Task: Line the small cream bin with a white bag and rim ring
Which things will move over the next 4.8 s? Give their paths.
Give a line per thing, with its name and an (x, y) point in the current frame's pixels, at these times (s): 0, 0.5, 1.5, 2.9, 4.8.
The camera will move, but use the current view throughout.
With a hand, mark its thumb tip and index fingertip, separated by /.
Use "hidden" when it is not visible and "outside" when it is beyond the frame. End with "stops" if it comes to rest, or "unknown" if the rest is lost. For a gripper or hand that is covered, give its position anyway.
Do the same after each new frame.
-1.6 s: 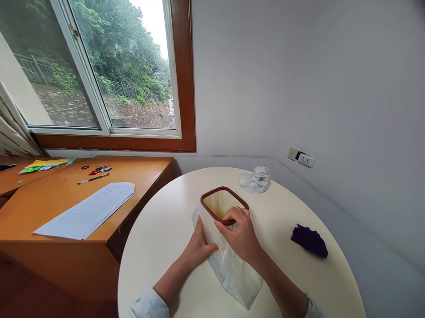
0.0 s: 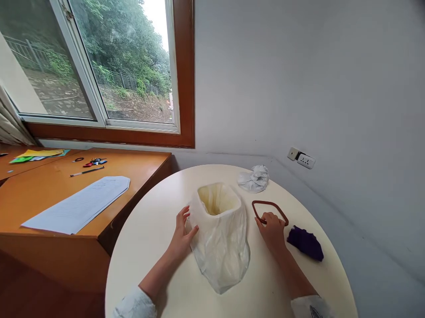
small cream bin: (218, 216) (218, 216) (218, 216) (230, 227) (228, 204)
translucent white plastic bag: (220, 240) (220, 240) (221, 216) (202, 202) (174, 219)
left hand: (198, 223)/(190, 207) (188, 221)/(182, 213) (188, 197)/(189, 193) (193, 185)/(196, 186) (168, 214)/(155, 221)
right hand: (258, 218)/(263, 225) (257, 218)/(259, 218) (256, 204)/(250, 203) (239, 191)/(228, 186) (244, 208)/(240, 199)

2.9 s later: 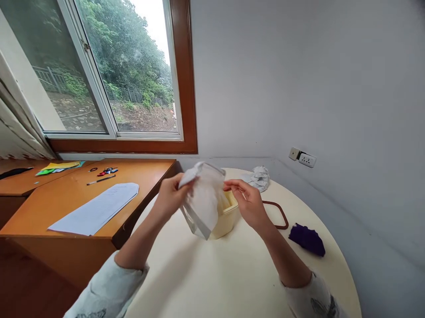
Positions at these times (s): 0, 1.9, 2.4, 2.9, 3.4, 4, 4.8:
small cream bin: (224, 216) (226, 202) stops
translucent white plastic bag: (203, 200) (179, 218) (172, 218) stops
crumpled white plastic bag: (256, 179) (256, 179) (256, 179) (256, 179) (253, 178) (254, 178) (273, 201)
left hand: (194, 184)/(196, 186) (174, 212)/(162, 219) (219, 223)/(209, 203) (218, 219)/(211, 204) (216, 219)/(210, 206) (216, 219)/(209, 206) (210, 221)/(208, 216)
right hand: (233, 188)/(224, 184) (242, 205)/(239, 197) (247, 218)/(240, 206) (251, 205)/(247, 196) (254, 183)/(255, 176) (255, 178)/(256, 177) (286, 196)/(284, 192)

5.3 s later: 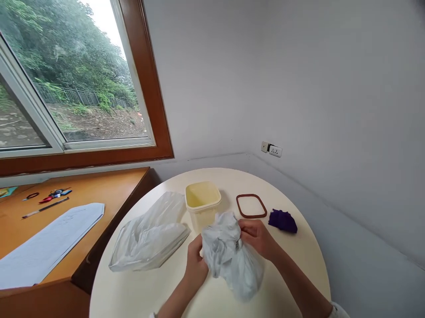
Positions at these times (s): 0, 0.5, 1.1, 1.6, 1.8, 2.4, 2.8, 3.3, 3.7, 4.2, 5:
crumpled white plastic bag: (230, 254) (216, 258) (212, 261) (222, 255) (223, 254) (218, 256) (222, 259) (222, 260) (222, 265) (223, 260) (221, 259)
right hand: (239, 233)/(235, 237) (224, 238)/(216, 229) (219, 251)/(211, 239) (229, 242)/(217, 233) (229, 241)/(217, 231) (226, 243)/(215, 234) (226, 242)/(216, 238) (228, 238)/(220, 232) (227, 240)/(227, 240) (228, 233)/(229, 232) (227, 238)/(223, 238)

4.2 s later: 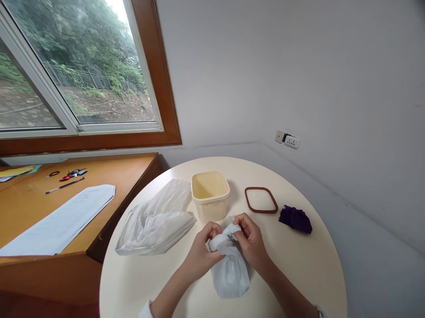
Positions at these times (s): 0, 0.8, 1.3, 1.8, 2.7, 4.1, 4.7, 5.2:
crumpled white plastic bag: (229, 261) (227, 260) (225, 257) (222, 260) (230, 241) (226, 247) (229, 274) (226, 183)
left hand: (227, 251)/(218, 241) (215, 242)/(214, 247) (219, 246)/(219, 242) (207, 241)/(207, 246) (207, 235)/(210, 231) (214, 247)/(218, 233) (209, 252)/(204, 271) (207, 156)/(199, 170)
right hand: (236, 229)/(236, 229) (234, 235)/(229, 234) (232, 231)/(230, 228) (226, 235)/(227, 239) (250, 213)/(246, 210) (240, 228)/(236, 226) (241, 251)/(242, 252) (244, 152)/(241, 150)

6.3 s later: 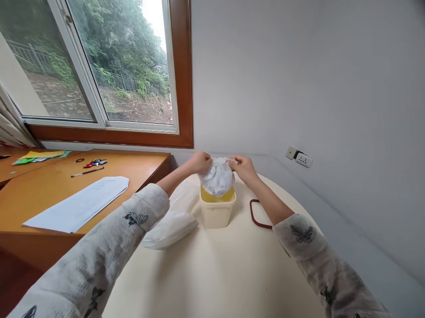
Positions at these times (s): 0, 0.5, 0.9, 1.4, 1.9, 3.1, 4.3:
crumpled white plastic bag: (217, 178) (217, 187) (217, 188) (218, 188) (218, 191) (223, 188) (221, 156)
left hand: (212, 160)/(208, 166) (211, 174)/(208, 179) (212, 177)/(209, 183) (212, 180)/(213, 183) (216, 191)/(215, 190) (215, 198)/(213, 198) (216, 162)/(215, 167)
right hand: (228, 161)/(226, 161) (225, 177)/(224, 179) (226, 184)/(224, 186) (225, 180)/(223, 182) (223, 190)/(215, 189) (215, 172)/(219, 177) (240, 146)/(239, 146)

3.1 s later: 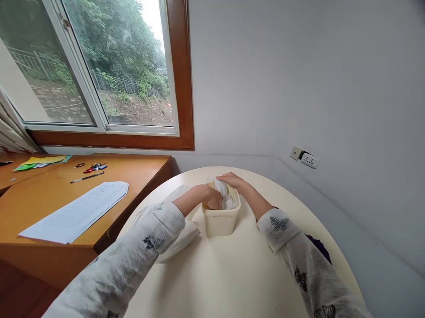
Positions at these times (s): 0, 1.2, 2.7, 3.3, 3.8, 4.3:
crumpled white plastic bag: (225, 194) (222, 161) (222, 186) (221, 188) (219, 178) (220, 186)
left hand: (217, 207)/(215, 207) (217, 168)/(216, 173) unknown
right hand: (216, 177)/(220, 182) (243, 150)/(242, 150) (245, 197)/(239, 197) (259, 166)/(259, 167) (262, 153)/(263, 149) (258, 175)/(244, 176)

